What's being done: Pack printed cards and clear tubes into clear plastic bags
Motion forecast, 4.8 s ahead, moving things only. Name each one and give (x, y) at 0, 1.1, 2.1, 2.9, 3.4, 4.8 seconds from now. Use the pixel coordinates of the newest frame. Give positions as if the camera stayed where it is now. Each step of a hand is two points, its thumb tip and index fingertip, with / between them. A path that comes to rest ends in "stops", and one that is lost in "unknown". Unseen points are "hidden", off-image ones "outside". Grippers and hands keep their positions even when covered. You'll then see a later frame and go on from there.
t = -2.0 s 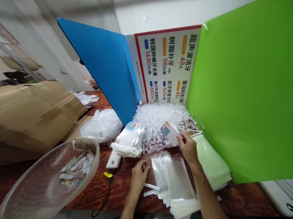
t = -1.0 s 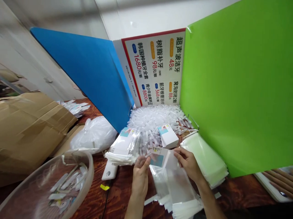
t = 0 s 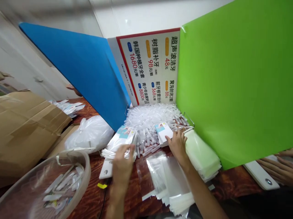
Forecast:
printed card: (164, 132) (161, 159) (124, 138) (119, 140) stops
clear plastic bag: (158, 173) (153, 159) (124, 140) (118, 143) stops
printed card: hidden (165, 132) (165, 132) (165, 131) (171, 139) (142, 149)
clear plastic bag: hidden hidden hidden (158, 174) (160, 172) (145, 151)
left hand: (138, 149)/(137, 148) (145, 154)/(140, 154) (123, 137)/(120, 137) (132, 145)/(132, 147) (158, 165)/(158, 160) (147, 153)/(147, 153)
right hand: (168, 136)/(173, 135) (172, 154)/(169, 152) (167, 135)/(172, 135) (171, 133)/(172, 129) (179, 142)/(178, 140) (164, 157)/(163, 147)

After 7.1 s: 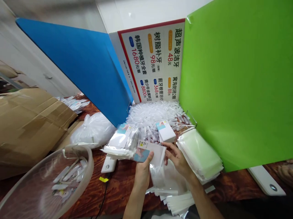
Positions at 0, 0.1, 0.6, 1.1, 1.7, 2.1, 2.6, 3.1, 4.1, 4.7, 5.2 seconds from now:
printed card: (149, 153) (145, 151) (119, 133) (120, 136) (120, 136) (120, 136) (120, 136) hidden hidden hidden hidden
clear plastic bag: (150, 155) (147, 152) (119, 136) (119, 139) (119, 139) (119, 139) (119, 139) hidden hidden hidden hidden
printed card: (165, 130) (165, 130) (165, 130) (165, 130) (170, 135) (167, 171) (150, 150) (122, 135) stops
clear plastic bag: hidden hidden hidden (160, 170) (156, 167) (150, 155) (150, 151) (121, 138) (118, 137) stops
printed card: hidden hidden hidden hidden hidden (165, 130) (165, 130) (165, 130) (175, 148) (167, 163) (146, 154)
clear plastic bag: hidden hidden hidden hidden hidden hidden hidden hidden (159, 167) (155, 159) (147, 155)
left hand: (152, 152)/(147, 145) (155, 152)/(151, 147) (122, 137)/(117, 135) (155, 159)/(151, 154) (151, 159)/(152, 161) (143, 152)/(142, 152) (152, 156)/(154, 161) (116, 135)/(116, 134) (149, 160)/(150, 158) (145, 152)/(142, 152) (150, 155)/(147, 152)
right hand: (165, 151)/(160, 145) (162, 152)/(158, 144) (169, 137)/(166, 132) (169, 133)/(173, 133) (178, 137)/(177, 133) (176, 162)/(172, 160) (166, 152)/(167, 138) (169, 134)/(174, 133) (186, 148)/(185, 143) (178, 158)/(174, 154) (162, 154)/(161, 147)

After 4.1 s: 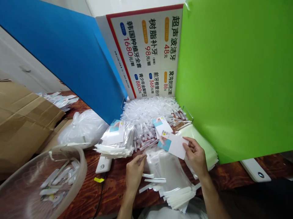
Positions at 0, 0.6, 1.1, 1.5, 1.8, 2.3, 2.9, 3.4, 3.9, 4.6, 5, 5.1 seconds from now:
printed card: (173, 144) (166, 160) (144, 152) (143, 145) (114, 131) (113, 133) (113, 133) (113, 133) (113, 133) hidden hidden hidden
clear plastic bag: (157, 163) (152, 156) (145, 153) (145, 147) (114, 134) (112, 136) (112, 136) (112, 136) (112, 136) hidden hidden hidden
printed card: (162, 126) (162, 126) (162, 126) (162, 126) (162, 126) (162, 126) (161, 126) (164, 150) (149, 149) (114, 133) stops
clear plastic bag: hidden hidden hidden hidden hidden (158, 167) (153, 162) (150, 149) (150, 151) (113, 136) stops
left hand: (146, 157)/(147, 155) (142, 149)/(139, 150) (148, 153)/(145, 149) (152, 154)/(149, 150) (107, 136)/(103, 135) (136, 154)/(136, 153) (145, 157)/(142, 159) (146, 143)/(141, 143) (155, 148)/(151, 145) (110, 132)/(106, 130) (162, 160)/(157, 152) (158, 157)/(154, 151)
right hand: (184, 144)/(183, 138) (176, 154)/(172, 150) (161, 151)/(159, 144) (160, 155)/(160, 147) (164, 154)/(162, 152) (171, 144)/(167, 142) (164, 130)/(168, 128) (169, 144)/(165, 142) (161, 145)/(158, 139) (165, 127)/(171, 127) (169, 127)/(172, 124) (170, 127)/(173, 125)

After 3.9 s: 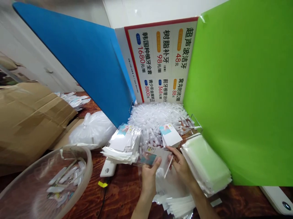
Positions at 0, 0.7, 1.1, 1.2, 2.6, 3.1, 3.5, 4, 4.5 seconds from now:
printed card: (156, 158) (121, 137) (120, 137) (120, 137) hidden hidden hidden hidden hidden
clear plastic bag: (156, 160) (120, 140) (119, 141) (119, 141) hidden hidden hidden hidden hidden
printed card: (170, 134) (170, 134) (169, 134) (170, 134) (125, 136) (121, 137) stops
clear plastic bag: hidden (159, 177) (161, 175) (161, 172) (125, 139) (120, 141) stops
printed card: hidden hidden hidden hidden (169, 134) (170, 134) (170, 134) (172, 167) (167, 170)
clear plastic bag: hidden hidden hidden hidden hidden (165, 177) (160, 172) (151, 166) (149, 163)
left hand: (161, 157)/(157, 154) (117, 136)/(114, 134) (168, 170)/(162, 161) (164, 167)/(160, 160) (126, 138)/(124, 137) (160, 160)/(155, 156) (153, 162)/(154, 160) (144, 155)/(140, 153) (138, 152)/(133, 151)
right hand: (168, 155)/(165, 148) (173, 135)/(178, 135) (177, 135)/(180, 133) (177, 136)/(181, 134) (172, 145)/(168, 140) (177, 139)/(178, 137) (176, 137)/(177, 135) (180, 158)/(176, 156) (177, 159)/(175, 157)

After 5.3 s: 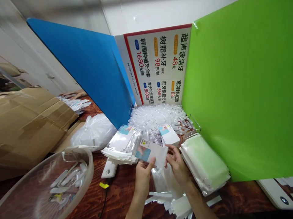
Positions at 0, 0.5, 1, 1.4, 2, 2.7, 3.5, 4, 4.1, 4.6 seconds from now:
printed card: (152, 153) (123, 138) (121, 138) (121, 138) (121, 138) (121, 138) hidden hidden hidden hidden
clear plastic bag: (152, 155) (122, 141) (120, 141) (120, 141) (120, 141) (120, 141) hidden hidden hidden hidden
printed card: (169, 134) (169, 134) (175, 134) (175, 165) (171, 165) (164, 158) (122, 138) stops
clear plastic bag: hidden hidden (162, 177) (151, 172) (161, 166) (160, 160) (121, 141) stops
printed card: hidden hidden hidden (168, 134) (168, 134) (168, 134) (168, 134) (175, 136) (177, 141) (185, 171)
clear plastic bag: hidden hidden hidden hidden hidden hidden hidden (163, 177) (160, 174) (158, 163)
left hand: (155, 157)/(153, 154) (120, 138)/(119, 135) (157, 174)/(151, 164) (149, 167)/(149, 162) (152, 156)/(150, 154) (159, 158)/(159, 154) (118, 137)/(115, 136) (170, 176)/(163, 161) (164, 173)/(159, 160) (149, 158)/(150, 161)
right hand: (167, 155)/(166, 148) (172, 138)/(176, 137) (182, 138)/(182, 135) (182, 160)/(179, 157) (180, 160)/(177, 157) (179, 156)/(175, 149) (169, 137)/(175, 136) (181, 138)/(180, 136) (185, 143)/(184, 141) (190, 163)/(185, 162)

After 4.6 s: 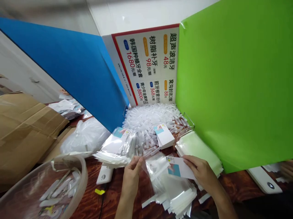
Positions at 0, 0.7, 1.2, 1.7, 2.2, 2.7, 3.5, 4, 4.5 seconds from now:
printed card: (180, 168) (166, 173) (159, 169) (156, 159) (121, 146) (112, 142) stops
clear plastic bag: (153, 163) (148, 166) (154, 170) (155, 160) (119, 150) (111, 146) stops
printed card: (163, 134) (163, 134) (163, 134) (163, 134) (163, 134) (163, 133) (173, 165) (159, 163) (146, 156)
clear plastic bag: hidden hidden hidden hidden hidden (159, 175) (147, 167) (151, 166) (147, 157)
left hand: (145, 158)/(145, 162) (137, 158)/(137, 156) (145, 161)/(147, 158) (149, 161)/(151, 160) (116, 142)/(113, 138) (142, 154)/(143, 155) (142, 163)/(143, 163) (143, 163)/(144, 160) (149, 160)/(150, 163)
right hand: (185, 160)/(180, 159) (171, 161)/(166, 161) (169, 156)/(165, 155) (169, 156)/(165, 152) (168, 147)/(165, 145) (166, 137)/(170, 135) (181, 160)/(178, 158) (169, 153)/(166, 150) (162, 151)/(158, 148)

